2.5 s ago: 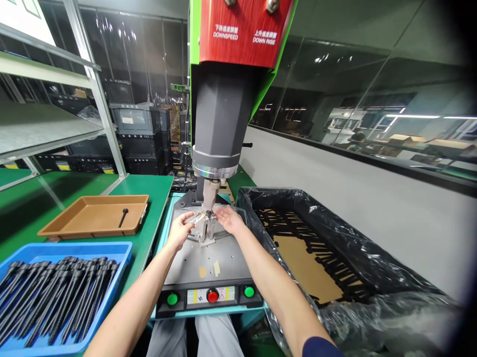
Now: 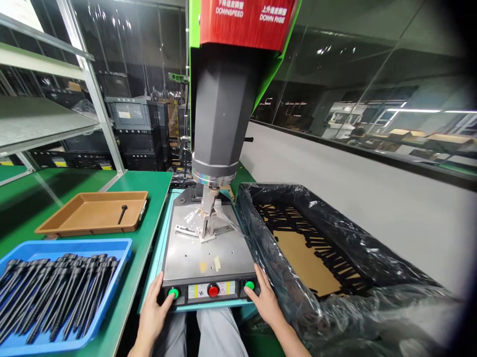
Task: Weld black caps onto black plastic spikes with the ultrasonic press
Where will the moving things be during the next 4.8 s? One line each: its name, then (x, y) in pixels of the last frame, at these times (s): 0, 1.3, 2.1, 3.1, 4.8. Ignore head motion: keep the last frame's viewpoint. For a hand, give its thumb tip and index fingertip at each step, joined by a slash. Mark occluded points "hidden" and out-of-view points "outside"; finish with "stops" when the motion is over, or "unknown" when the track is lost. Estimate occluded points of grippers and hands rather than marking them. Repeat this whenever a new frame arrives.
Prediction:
black plastic spike with cap: (209, 213) (209, 213) (210, 211) (231, 273) hidden
clear plastic film: (209, 213) (209, 213) (205, 212) (211, 223) (211, 223)
left hand: (170, 291)/(162, 272) (192, 215)/(190, 210) (199, 213)/(195, 205) (201, 252)/(198, 242) (8, 289)/(9, 286)
right hand: (250, 284)/(255, 264) (235, 256)/(231, 252) (208, 210)/(208, 208) (230, 266)/(230, 254) (196, 330)/(194, 323)

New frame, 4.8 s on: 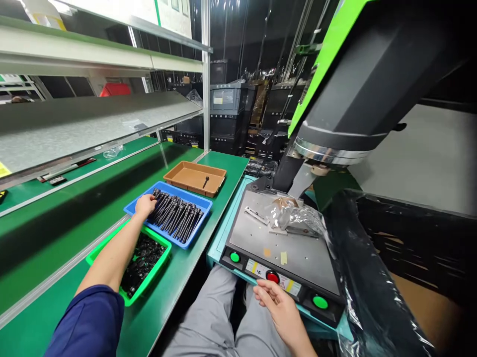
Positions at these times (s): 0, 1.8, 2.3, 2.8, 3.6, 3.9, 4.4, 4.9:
black plastic spike: hidden hidden hidden hidden (251, 311) (255, 326) (260, 314) (290, 291)
small black cap: hidden hidden hidden (154, 243) (249, 287) (248, 280) (257, 273) (288, 261)
left hand: (157, 200)/(157, 199) (152, 249)/(148, 243) unknown

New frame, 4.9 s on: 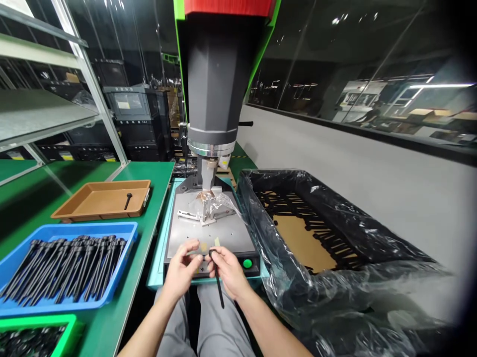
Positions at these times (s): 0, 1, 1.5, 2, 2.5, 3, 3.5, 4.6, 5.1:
black plastic spike: (218, 280) (211, 204) (206, 203) stops
small black cap: (212, 253) (213, 195) (207, 194) stops
clear plastic film: (213, 205) (208, 197) (206, 197) (208, 198) stops
left hand: (201, 254)/(200, 244) (203, 199)/(200, 193) (200, 196)/(197, 191) (202, 201)/(199, 195) (204, 203)/(199, 193) (203, 202)/(197, 192) (168, 231)/(161, 224) (176, 267)/(167, 252) (175, 268)/(167, 253)
right hand: (212, 251)/(208, 252) (211, 198)/(212, 192) (205, 194)/(205, 190) (219, 193)/(218, 190) (221, 203)/(220, 198) (219, 219)/(219, 216) (244, 239)/(242, 233) (249, 263)/(252, 247) (248, 261)/(252, 247)

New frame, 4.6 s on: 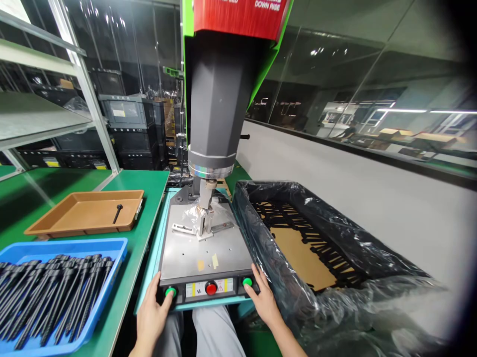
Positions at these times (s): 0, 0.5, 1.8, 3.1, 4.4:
black plastic spike: (205, 216) (205, 216) (205, 216) (211, 247) (190, 289)
small black cap: (206, 207) (206, 207) (206, 207) (217, 231) (191, 276)
left hand: (169, 291)/(159, 273) (168, 291)/(159, 273) (197, 212)/(195, 207) (200, 223)/(196, 212) (188, 307)/(191, 307)
right hand: (249, 283)/(251, 264) (248, 281)/(251, 264) (225, 249)/(219, 246) (215, 229)/(217, 233) (183, 296)/(186, 295)

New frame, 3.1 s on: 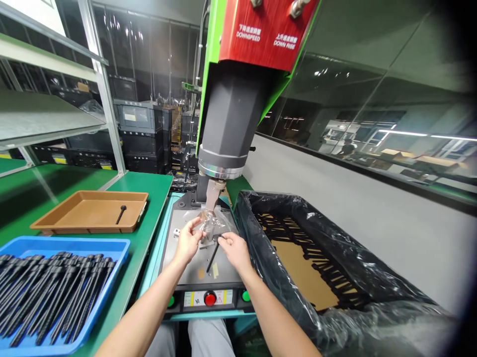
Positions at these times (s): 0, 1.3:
black plastic spike: (214, 255) (197, 287)
small black cap: (220, 239) (194, 285)
left hand: (204, 230)/(200, 218) (190, 315)/(193, 316)
right hand: (219, 237)/(220, 241) (185, 303)/(188, 302)

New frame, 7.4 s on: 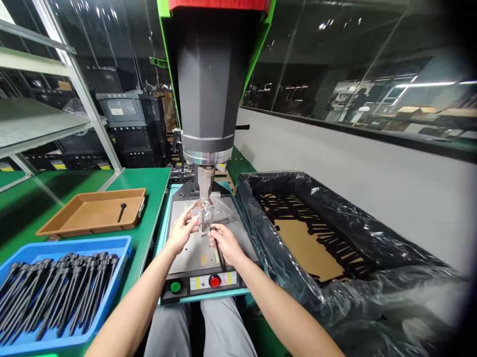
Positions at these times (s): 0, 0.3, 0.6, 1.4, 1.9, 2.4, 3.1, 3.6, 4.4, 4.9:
black plastic spike: (219, 250) (206, 236) (211, 217) (207, 210) stops
small black cap: (213, 230) (209, 218) (212, 208) (206, 202) (206, 202) (206, 202) (206, 202) (206, 202) hidden hidden
left hand: (198, 216)/(194, 206) (205, 214)/(202, 209) (209, 215)/(205, 206) (204, 211)/(197, 200) (208, 217)/(201, 204) unknown
right hand: (211, 231)/(211, 227) (207, 220)/(206, 216) (213, 212)/(211, 204) (206, 202)/(202, 200) (222, 201)/(219, 198) (223, 213)/(222, 211) (249, 248)/(246, 240) (255, 273)/(258, 254) stops

